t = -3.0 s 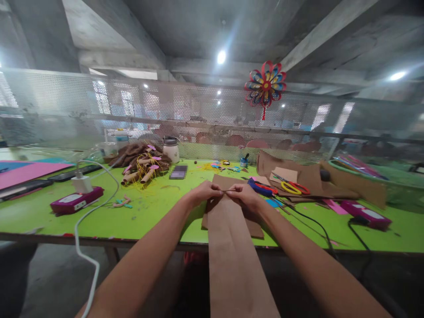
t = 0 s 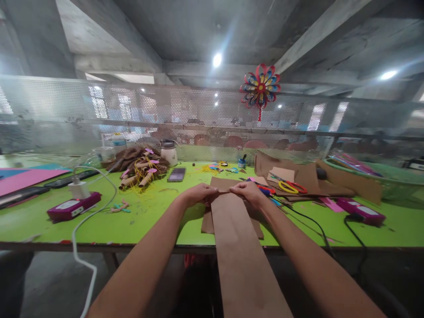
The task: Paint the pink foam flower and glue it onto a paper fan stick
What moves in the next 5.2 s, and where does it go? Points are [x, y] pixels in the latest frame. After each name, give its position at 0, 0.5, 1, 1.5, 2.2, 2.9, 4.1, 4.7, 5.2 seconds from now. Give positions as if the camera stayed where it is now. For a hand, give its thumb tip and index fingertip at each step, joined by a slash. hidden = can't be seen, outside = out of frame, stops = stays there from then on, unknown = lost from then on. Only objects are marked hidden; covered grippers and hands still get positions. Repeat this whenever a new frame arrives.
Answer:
left hand: [221, 191]/[215, 199] [220, 190]/[217, 196] [217, 191]/[219, 189] [220, 190]/[216, 193] [224, 193]/[220, 199] [225, 196]/[222, 199] [220, 192]/[215, 196] [224, 192]/[226, 190] [225, 192]/[228, 190]
right hand: [231, 189]/[233, 193] [232, 187]/[233, 190] [232, 186]/[233, 189] [233, 188]/[234, 191] [228, 193]/[230, 196] [227, 195]/[227, 198] [234, 188]/[237, 192] [230, 194]/[223, 188] [233, 186]/[230, 183]

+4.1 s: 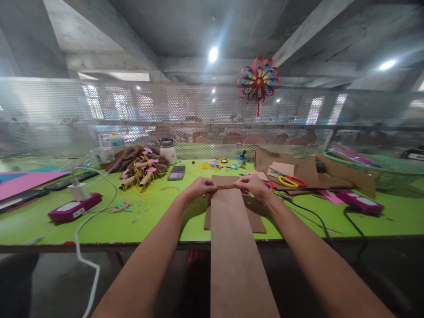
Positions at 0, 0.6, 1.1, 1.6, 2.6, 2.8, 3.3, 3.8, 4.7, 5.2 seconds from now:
long brown paper strip: [235, 247] [239, 244] [241, 243] [203, 245] [208, 241] [208, 240] [207, 240] [215, 241] [218, 249] [223, 266]
left hand: [220, 188]/[215, 192] [224, 189]/[226, 186] [225, 189]/[228, 186] [221, 186]/[222, 186] [218, 180]/[217, 178] [218, 180]/[217, 177] [218, 180]/[216, 179] [220, 182]/[218, 181] [218, 190]/[219, 188] [219, 194]/[218, 198]
right hand: [234, 184]/[237, 188] [230, 190]/[223, 184] [233, 182]/[229, 179] [226, 191]/[224, 185] [232, 182]/[234, 185] [233, 179]/[233, 183] [232, 181]/[232, 182] [230, 183]/[229, 184] [228, 190]/[228, 190] [228, 195]/[227, 197]

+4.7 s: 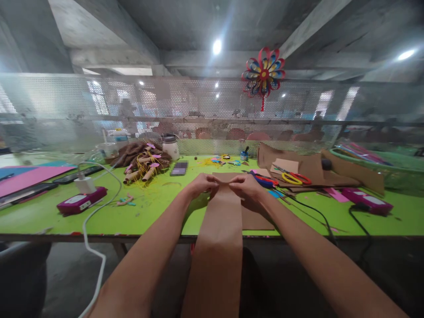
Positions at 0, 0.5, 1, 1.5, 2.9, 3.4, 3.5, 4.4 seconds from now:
long brown paper strip: [219, 244] [223, 260] [238, 253] [226, 253] [225, 256] [227, 252] [227, 250] [223, 245]
left hand: [220, 187]/[221, 185] [220, 190]/[219, 194] [214, 190]/[215, 191] [217, 190]/[218, 192] [206, 193]/[213, 192] [208, 192]/[214, 190] [211, 184]/[214, 186] [222, 185]/[217, 191]
right hand: [230, 186]/[229, 186] [229, 192]/[229, 194] [227, 190]/[225, 192] [223, 189]/[220, 191] [230, 193]/[229, 192] [231, 193]/[230, 193] [232, 192]/[230, 193] [230, 185]/[227, 185]

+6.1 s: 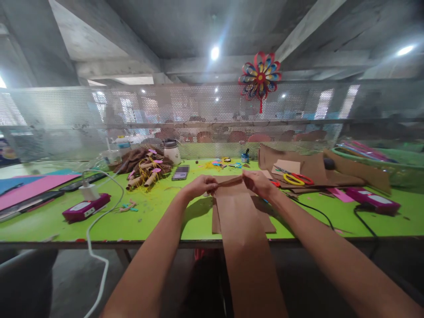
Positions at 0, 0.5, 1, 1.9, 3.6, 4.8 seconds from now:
long brown paper strip: [246, 243] [261, 239] [228, 235] [271, 226] [271, 232] [284, 239]
left hand: [221, 187]/[218, 191] [233, 192]/[232, 192] [226, 183]/[228, 186] [225, 196]/[225, 197] [213, 198]/[217, 198] [211, 199]/[216, 200]
right hand: [241, 174]/[242, 180] [239, 192]/[232, 189] [239, 180]/[238, 181] [227, 196]/[230, 197] [231, 197]/[232, 196] [237, 196]/[237, 199]

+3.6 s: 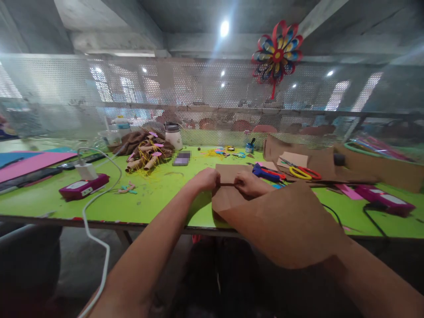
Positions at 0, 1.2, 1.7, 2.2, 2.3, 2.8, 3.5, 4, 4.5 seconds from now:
long brown paper strip: [272, 223] [284, 230] [278, 224] [261, 238] [257, 234] [258, 236] [255, 231] stops
left hand: [213, 186]/[218, 185] [212, 187]/[217, 187] [219, 181]/[217, 186] [226, 177]/[221, 184] [225, 177]/[221, 184] [228, 177]/[222, 182] [228, 174]/[220, 180] [230, 172]/[223, 180] [231, 173]/[227, 181]
right hand: [233, 186]/[234, 184] [239, 185]/[239, 188] [236, 184]/[236, 185] [234, 175]/[234, 179] [233, 175]/[233, 178] [231, 172]/[233, 179] [236, 167]/[236, 172] [234, 168]/[233, 171] [233, 171]/[235, 174]

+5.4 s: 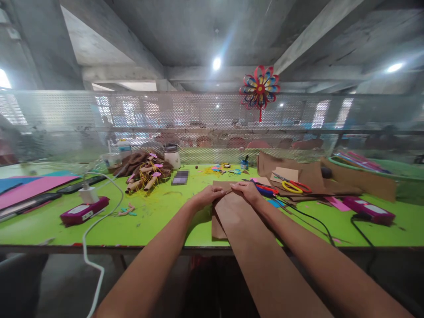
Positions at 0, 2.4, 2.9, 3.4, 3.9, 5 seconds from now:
long brown paper strip: [258, 250] [260, 244] [228, 242] [220, 242] [223, 251] [234, 267]
left hand: [228, 193]/[223, 200] [220, 188]/[220, 191] [221, 194]/[219, 195] [218, 201]/[220, 204] [218, 201]/[218, 205] [221, 202]/[219, 203]
right hand: [231, 186]/[234, 191] [228, 186]/[230, 190] [226, 194]/[224, 196] [232, 202]/[234, 206] [232, 202]/[233, 205] [225, 202]/[224, 203]

